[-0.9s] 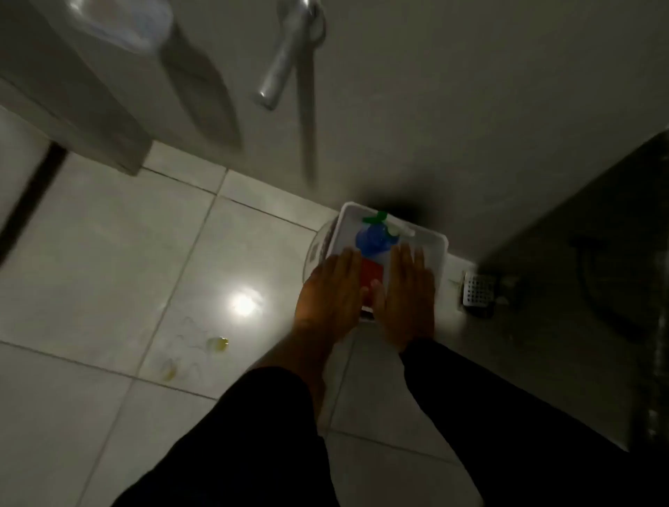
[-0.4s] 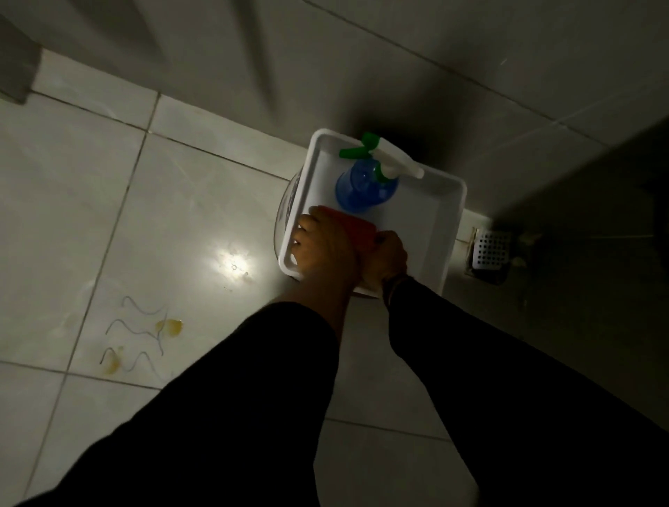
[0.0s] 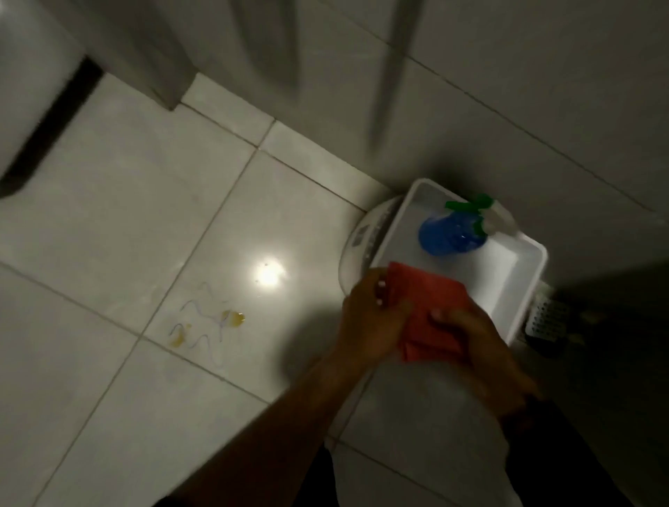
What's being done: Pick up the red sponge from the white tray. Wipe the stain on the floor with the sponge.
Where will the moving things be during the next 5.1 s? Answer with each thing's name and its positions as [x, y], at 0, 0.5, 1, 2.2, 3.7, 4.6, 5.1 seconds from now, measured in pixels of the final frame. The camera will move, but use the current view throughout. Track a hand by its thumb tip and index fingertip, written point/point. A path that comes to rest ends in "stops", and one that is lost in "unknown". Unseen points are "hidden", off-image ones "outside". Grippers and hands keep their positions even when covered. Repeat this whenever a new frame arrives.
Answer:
red sponge: [426, 312] [230, 323] [199, 278] [154, 334] [153, 267] [203, 327] [225, 338]
left hand: [400, 305]/[394, 277] [148, 396]/[134, 390] [155, 376]/[128, 367] stops
right hand: [412, 312]/[405, 290] [220, 313]/[225, 299] [196, 286]/[199, 255] [160, 350]/[152, 323] [154, 273]/[150, 249] [200, 325]/[199, 299] [228, 343]/[224, 317]

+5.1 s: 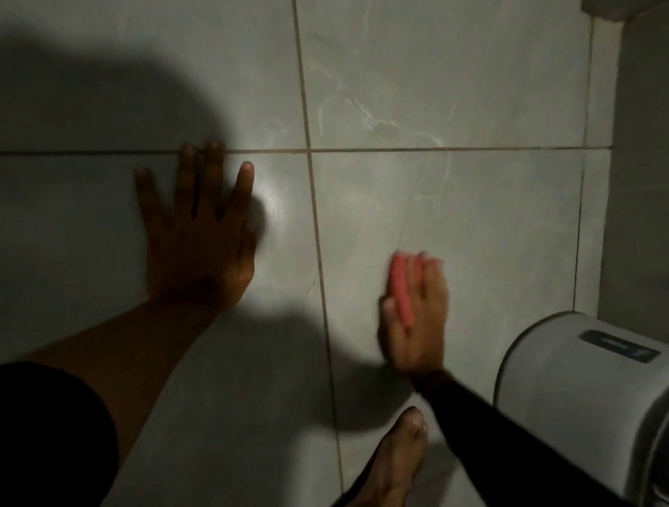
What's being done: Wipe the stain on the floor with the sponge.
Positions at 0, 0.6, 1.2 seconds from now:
red sponge: [409, 290] [452, 291] [470, 253]
right hand: [390, 295]/[408, 258] [433, 295]/[463, 277] [456, 250]/[482, 237]

